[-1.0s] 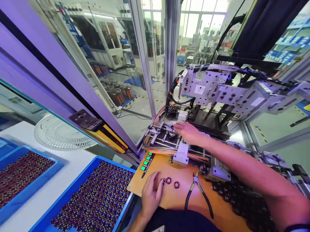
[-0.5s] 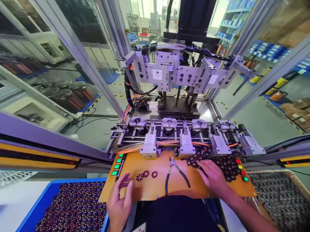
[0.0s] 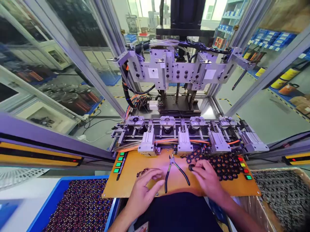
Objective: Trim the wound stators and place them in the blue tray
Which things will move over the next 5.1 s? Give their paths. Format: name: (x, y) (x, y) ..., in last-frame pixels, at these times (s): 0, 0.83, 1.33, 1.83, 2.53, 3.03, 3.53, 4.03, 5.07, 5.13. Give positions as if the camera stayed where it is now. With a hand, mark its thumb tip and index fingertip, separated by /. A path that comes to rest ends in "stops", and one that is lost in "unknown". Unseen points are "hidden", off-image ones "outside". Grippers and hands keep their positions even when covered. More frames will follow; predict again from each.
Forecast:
black unwound stator core: (192, 168) (164, 174) (166, 116) (166, 118) stops
black unwound stator core: hidden hidden hidden hidden hidden hidden (198, 165) (184, 180) (198, 118) (198, 118)
left hand: (163, 178)/(165, 173) (164, 180)/(164, 170) (136, 173)/(132, 166) (137, 172)/(134, 166) (138, 172)/(134, 166) (138, 172)/(134, 166) (131, 178)/(135, 178) (183, 185)/(187, 173) (151, 178)/(150, 170) (151, 179)/(149, 170)
right hand: (194, 169)/(189, 170) (167, 176)/(163, 180) (168, 118)/(166, 121) (168, 119)/(168, 122) (171, 120)/(168, 122) (176, 124)/(167, 123) (200, 165)/(198, 165) (188, 185)/(184, 185) (199, 119)/(196, 121) (199, 119)/(196, 122)

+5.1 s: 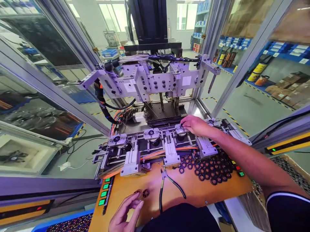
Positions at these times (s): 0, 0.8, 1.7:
left hand: (141, 205)/(139, 195) (143, 203)/(142, 194) (165, 207)/(164, 206)
right hand: (183, 126)/(181, 129) (192, 131)/(181, 130) (183, 173)/(180, 178)

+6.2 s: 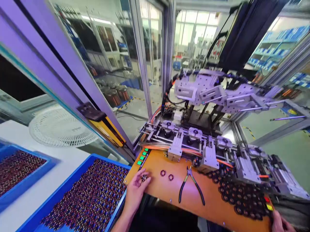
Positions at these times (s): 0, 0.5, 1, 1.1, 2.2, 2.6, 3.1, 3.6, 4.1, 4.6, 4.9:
copper-wound stator: (144, 178) (147, 179) outside outside outside outside outside outside outside outside outside
left hand: (150, 177)/(145, 169) (151, 178)/(142, 168) outside outside outside outside outside outside outside outside outside

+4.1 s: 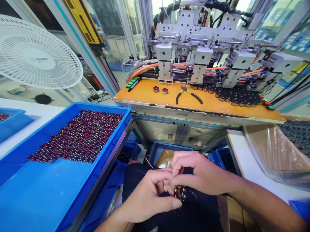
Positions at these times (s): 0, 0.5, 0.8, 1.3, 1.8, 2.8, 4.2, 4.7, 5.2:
copper-wound stator: (180, 193) (174, 186) (175, 190) (174, 192) (174, 193) (173, 188) (173, 202) (169, 185) (172, 183)
left hand: (183, 207)/(185, 190) (177, 200)/(178, 179) (178, 206)/(179, 184) (179, 217)/(179, 183) (181, 217)/(178, 187) (180, 213)/(179, 183) (163, 210)/(178, 192) outside/(158, 193) (171, 199)/(173, 182)
right hand: (170, 183)/(176, 185) (178, 181)/(182, 187) (181, 183)/(188, 193) (182, 188)/(188, 200) (184, 201)/(191, 210) (183, 187)/(180, 190) unknown

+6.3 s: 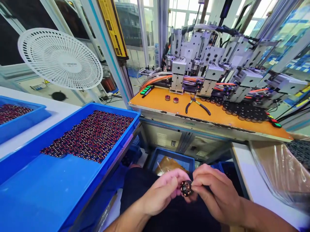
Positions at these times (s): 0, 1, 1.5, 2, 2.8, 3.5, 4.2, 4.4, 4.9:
green-handled cutting pliers: (195, 103) (195, 103) (195, 103) (195, 103) (195, 103) (195, 103) (193, 106) (199, 116) (195, 196)
copper-wound stator: (186, 188) (182, 179) (186, 176) (185, 178) (180, 178) (182, 180) (162, 171) (164, 169) (171, 168)
left hand: (177, 181)/(187, 183) (184, 191)/(180, 180) (174, 167)/(176, 163) (191, 187)/(189, 171) (181, 185)/(185, 176) (180, 190)/(189, 185) (162, 179)/(166, 174) (163, 175)/(168, 171) (170, 176)/(176, 171)
right hand: (199, 184)/(194, 192) (186, 186)/(194, 198) (185, 185)/(184, 176) (192, 184)/(187, 180) (203, 178)/(204, 185) (189, 183)/(195, 196) (187, 115)/(194, 105) (204, 128)/(200, 114) (200, 219)/(189, 187)

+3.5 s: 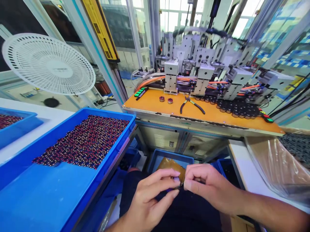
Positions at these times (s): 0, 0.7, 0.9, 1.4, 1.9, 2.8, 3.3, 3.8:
green-handled cutting pliers: (189, 102) (188, 106) (194, 116) (192, 196) (187, 197) (187, 194) (192, 198) (186, 200)
copper-wound stator: (177, 182) (157, 173) (159, 171) (166, 170) (166, 174) (167, 174) (167, 179) (166, 181)
left hand: (176, 192)/(183, 186) (157, 182)/(161, 177) (159, 178)/(163, 173) (166, 178)/(171, 173) (166, 182)/(171, 177) (167, 181)/(172, 178) (166, 187)/(158, 181) (163, 188)/(158, 183)
right hand: (185, 184)/(191, 196) (183, 116)/(189, 105) (199, 127)/(195, 114) (198, 219)/(186, 188) (194, 218)/(184, 186) (188, 211)/(177, 188) (199, 225)/(188, 189) (192, 226)/(177, 194)

